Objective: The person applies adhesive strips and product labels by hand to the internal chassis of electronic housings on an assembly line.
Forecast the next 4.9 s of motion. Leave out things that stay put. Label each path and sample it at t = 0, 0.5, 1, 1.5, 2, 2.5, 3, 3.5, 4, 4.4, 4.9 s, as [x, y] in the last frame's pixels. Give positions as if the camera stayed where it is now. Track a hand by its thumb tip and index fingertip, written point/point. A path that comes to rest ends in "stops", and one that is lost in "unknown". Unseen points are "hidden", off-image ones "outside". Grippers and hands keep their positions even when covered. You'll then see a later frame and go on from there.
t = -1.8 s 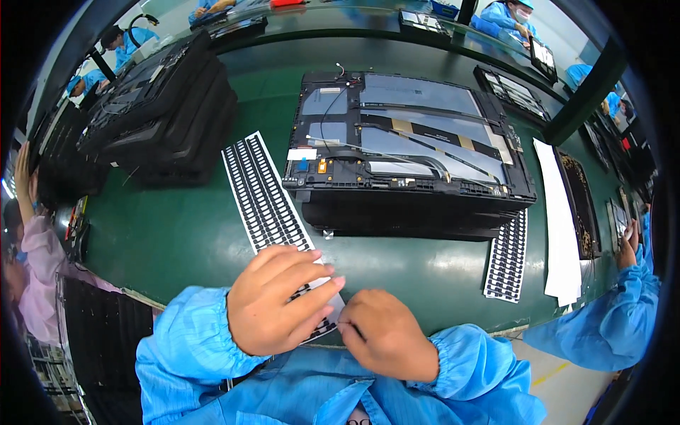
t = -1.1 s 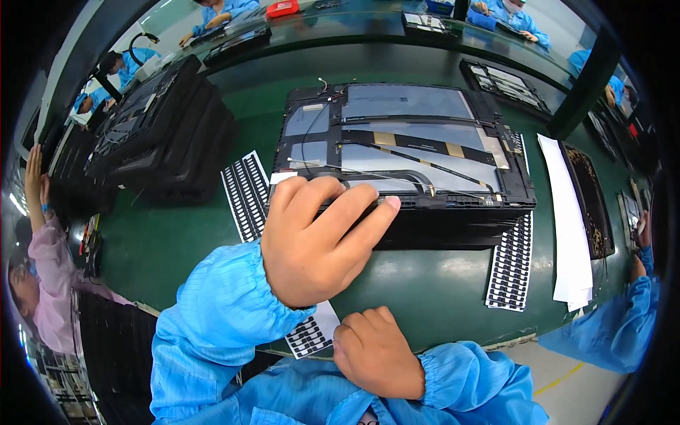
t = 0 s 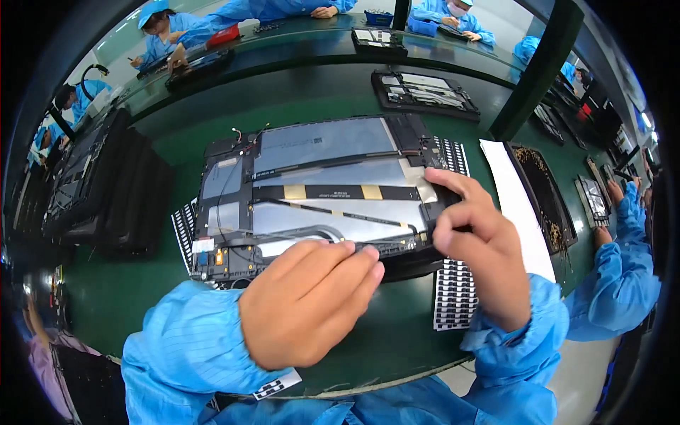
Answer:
black tablet chassis on black foam tray: [324, 197] [324, 197] [324, 197] [324, 197] [324, 197] [215, 156] [81, 161] [82, 157] [83, 161] [82, 165] [61, 170]
left hand: [346, 305]/[374, 275] [357, 301]/[385, 267] [380, 291]/[401, 269] [373, 292]/[396, 273] [221, 283]/[190, 217] [113, 239]/[113, 179] [47, 193]/[54, 174] [46, 194]/[59, 188] [47, 198]/[57, 192] [45, 203]/[53, 196] [241, 108]/[240, 97]
right hand: [442, 243]/[441, 240] [435, 249]/[436, 242] [439, 255]/[441, 245] [434, 263]/[435, 250] [481, 220]/[488, 179] [483, 210]/[473, 101] [109, 171]/[122, 126] [92, 166]/[118, 140] [116, 222]/[117, 140] [117, 228]/[115, 150] [415, 81]/[420, 83]

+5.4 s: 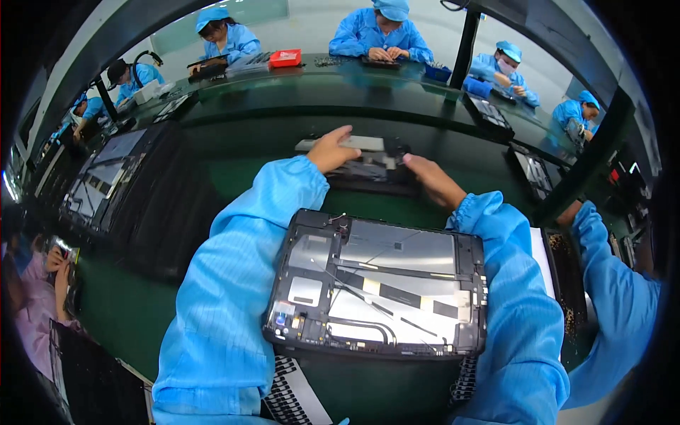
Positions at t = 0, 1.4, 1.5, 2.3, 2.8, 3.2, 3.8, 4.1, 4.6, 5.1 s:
black tablet chassis on black foam tray: [367, 165] [403, 252] [397, 249] [377, 275] stops
left hand: [359, 151]/[349, 124] [318, 323]/[299, 267] [316, 326]/[280, 259] [260, 409]/[258, 371] [265, 410]/[260, 372] [255, 395]/[254, 371] [308, 360]/[311, 300] [307, 361]/[310, 303] [304, 364]/[309, 305] [319, 366]/[342, 349]
right hand: [402, 157]/[399, 159] [487, 316]/[498, 283] [489, 318]/[501, 285] [283, 383]/[286, 376] [275, 388]/[278, 381] outside [423, 356]/[429, 352] [373, 353]/[380, 348] [370, 351]/[378, 346] [381, 355]/[384, 351]

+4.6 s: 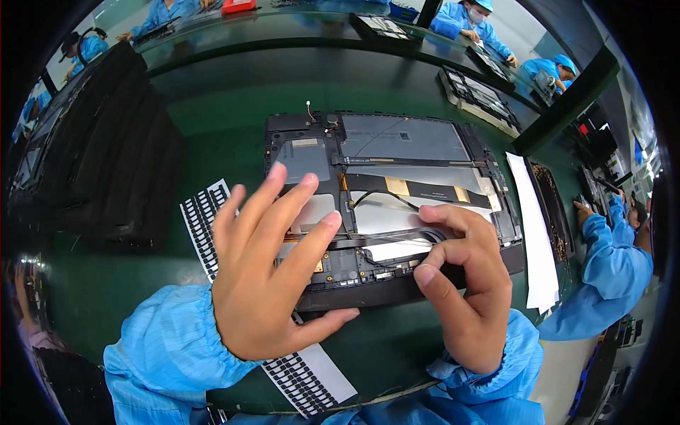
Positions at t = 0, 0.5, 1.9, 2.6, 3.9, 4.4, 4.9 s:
small black adhesive strip: hidden hidden hidden [323, 392] [486, 251] [484, 246] hidden
left hand: [332, 311]/[338, 227] [352, 309]/[386, 278] [277, 367]/[263, 317] [265, 358]/[260, 313] [442, 302]/[468, 268] [442, 299]/[467, 269] [432, 309]/[488, 268]
right hand: [418, 274]/[429, 266] [429, 278]/[438, 270] [304, 340]/[308, 339] [333, 397]/[340, 389] [496, 256]/[500, 252] [490, 258]/[497, 248] [500, 241]/[516, 213]

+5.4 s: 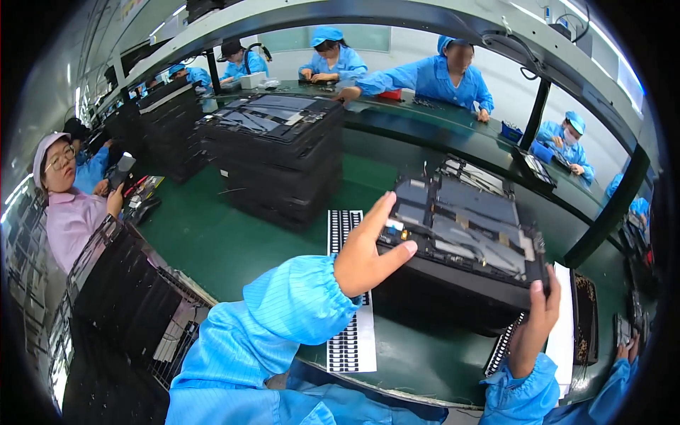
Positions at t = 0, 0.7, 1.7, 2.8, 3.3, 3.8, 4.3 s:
black tablet chassis on black foam tray: [467, 228] [279, 107] [284, 104] stops
black tablet chassis on white-edged tray: [476, 176] [476, 176] [452, 185] [468, 248] stops
left hand: [405, 246]/[390, 197] [220, 106]/[225, 91] [420, 168]/[406, 160] [423, 285]/[410, 222] [376, 293]/[377, 235] [352, 362]/[373, 308] [349, 358]/[364, 308]
right hand: [537, 283]/[547, 264] [298, 143]/[337, 113] [495, 205]/[496, 217] [525, 305]/[544, 280] [523, 348]/[559, 324] [384, 329]/[389, 332] [378, 326]/[382, 326]

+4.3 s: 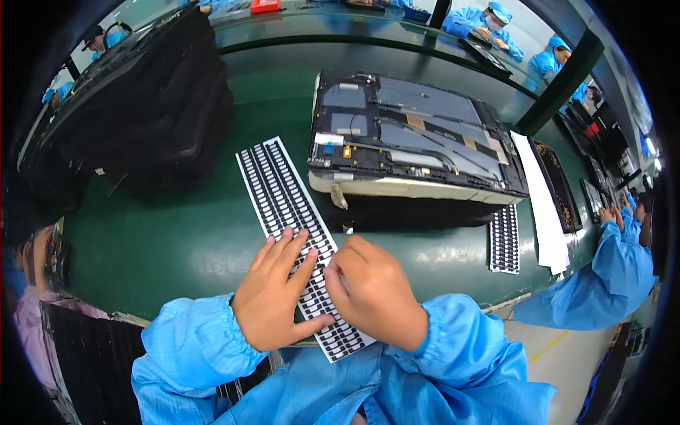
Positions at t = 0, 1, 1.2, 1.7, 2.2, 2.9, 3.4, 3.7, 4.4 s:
left hand: [325, 319]/[311, 254] [343, 225]/[369, 198] [343, 227]/[366, 201] [369, 229]/[394, 210] [371, 232]/[394, 220] [299, 301]/[299, 243] [294, 297]/[294, 239] [294, 296]/[297, 241] [356, 220]/[384, 195]

